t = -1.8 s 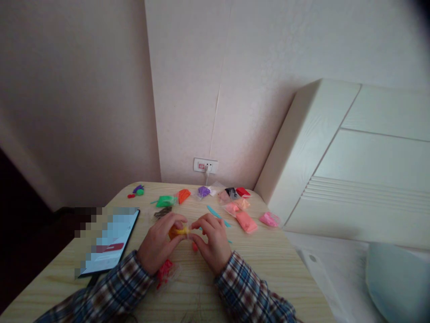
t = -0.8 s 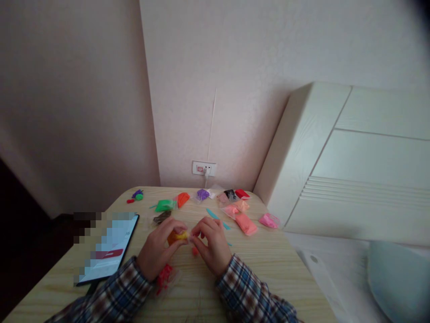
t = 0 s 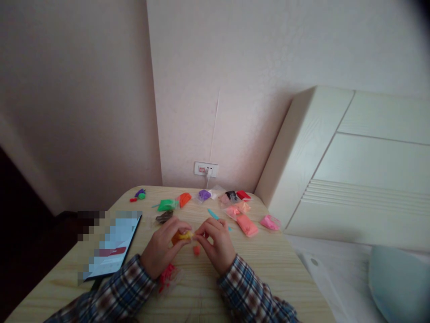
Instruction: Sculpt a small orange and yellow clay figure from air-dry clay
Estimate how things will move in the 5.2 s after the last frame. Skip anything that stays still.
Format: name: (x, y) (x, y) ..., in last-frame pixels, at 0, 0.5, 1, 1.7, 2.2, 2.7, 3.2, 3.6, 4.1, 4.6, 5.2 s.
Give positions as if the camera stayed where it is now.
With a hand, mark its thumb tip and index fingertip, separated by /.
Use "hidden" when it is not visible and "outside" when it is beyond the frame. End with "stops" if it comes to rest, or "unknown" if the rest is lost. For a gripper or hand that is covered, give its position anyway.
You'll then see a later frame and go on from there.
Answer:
yellow clay in clear plastic bag: (183, 237) (180, 232) (174, 227) (177, 230) (182, 235) (184, 239) (184, 243) (184, 245) (177, 233) (177, 241) (176, 246)
tiny pinch of yellow clay: hidden hidden hidden hidden hidden hidden hidden hidden (202, 233) (197, 242) (196, 241)
left hand: (189, 235)/(190, 233) (182, 231)/(187, 216) (174, 232)/(182, 221) (178, 236)/(182, 221) (185, 236)/(189, 227) (187, 240)/(190, 236) (188, 243)/(192, 240) (191, 246)/(196, 235) (181, 233)/(184, 214) (193, 240)/(195, 228) (196, 242)/(195, 243)
right hand: (193, 234)/(195, 239) (208, 226)/(206, 227) (210, 230)/(201, 232) (206, 235)/(201, 231) (202, 236)/(200, 235) (201, 238)/(197, 240) (195, 239)/(193, 242) (195, 239)/(194, 242) (203, 230)/(206, 230) (198, 239)/(199, 230) (195, 241)/(200, 234)

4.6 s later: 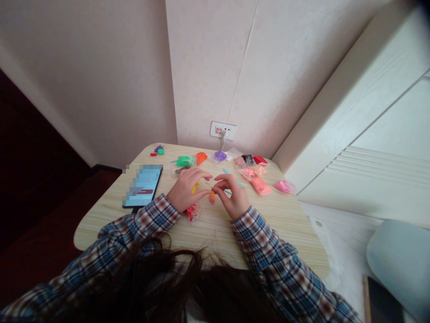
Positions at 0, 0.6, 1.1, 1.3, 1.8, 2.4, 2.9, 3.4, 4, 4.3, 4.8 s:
left hand: (209, 189)/(211, 179) (213, 190)/(210, 192) (213, 190)/(209, 192) (213, 190)/(207, 191) (211, 187)/(209, 189) (212, 190)/(206, 189) (213, 191)/(206, 190) (213, 191)/(210, 191) (214, 193)/(211, 191) stops
right hand: (214, 188)/(215, 181) (211, 189)/(215, 185) (220, 181)/(219, 185) (218, 183)/(216, 186) (218, 185)/(214, 187) (217, 186)/(214, 189) (219, 185)/(215, 185) (215, 190)/(212, 189) (216, 190)/(213, 191) (217, 189)/(216, 192) (215, 192)/(212, 194)

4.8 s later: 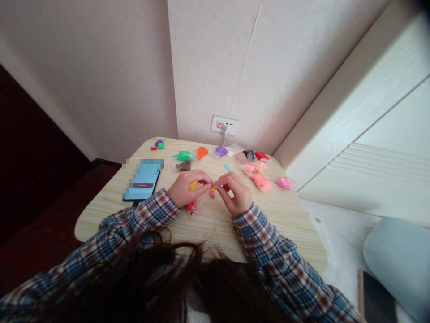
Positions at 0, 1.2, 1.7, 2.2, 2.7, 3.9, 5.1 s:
right hand: (216, 186)/(213, 189) (218, 186)/(215, 186) (217, 186)/(215, 188) (222, 180)/(220, 182) (217, 184)/(215, 186) (229, 173)/(226, 173) (216, 184)/(217, 187)

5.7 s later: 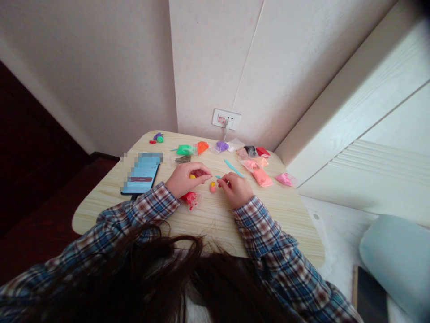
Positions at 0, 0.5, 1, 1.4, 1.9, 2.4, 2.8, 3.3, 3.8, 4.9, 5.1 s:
right hand: (218, 180)/(219, 187) (219, 184)/(219, 186) (220, 185)/(217, 186) (221, 182)/(218, 185) (215, 181)/(211, 179) (214, 181)/(212, 181) (216, 180)/(215, 183) (216, 179)/(216, 181) (218, 178)/(217, 180) (223, 185)/(221, 186) (223, 187)/(220, 187)

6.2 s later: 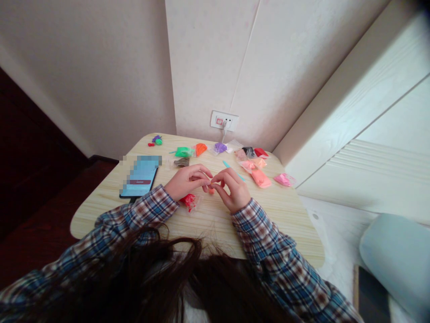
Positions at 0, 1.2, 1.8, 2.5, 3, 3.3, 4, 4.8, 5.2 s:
tiny pinch of yellow clay: (211, 183) (217, 179) (218, 180) (220, 182) stops
right hand: (212, 184)/(211, 184) (218, 180)/(218, 182) (218, 179)/(219, 182) (222, 183)/(223, 184) (223, 184)/(219, 184) (220, 184)/(222, 185) (223, 182)/(223, 184) (227, 186)/(219, 187) (227, 184)/(221, 185)

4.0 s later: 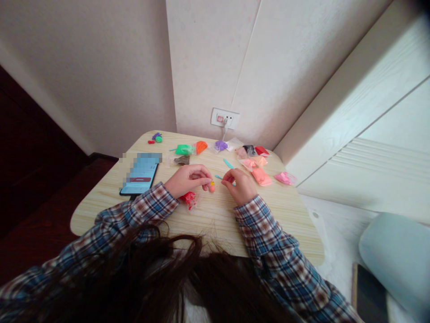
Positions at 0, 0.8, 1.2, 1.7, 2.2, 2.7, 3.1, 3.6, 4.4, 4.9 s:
tiny pinch of yellow clay: (222, 181) (220, 183) (221, 181) (221, 179) (212, 182) (213, 182) (213, 182) (217, 177) (221, 175) (222, 170)
right hand: (224, 180)/(223, 182) (228, 185)/(220, 185) (227, 182)/(221, 183) (229, 181)/(222, 181) (213, 183)/(211, 183) (214, 183)/(212, 185) (215, 182)/(214, 184) (218, 180)/(217, 181) (223, 175)/(222, 177) (227, 173)/(221, 172)

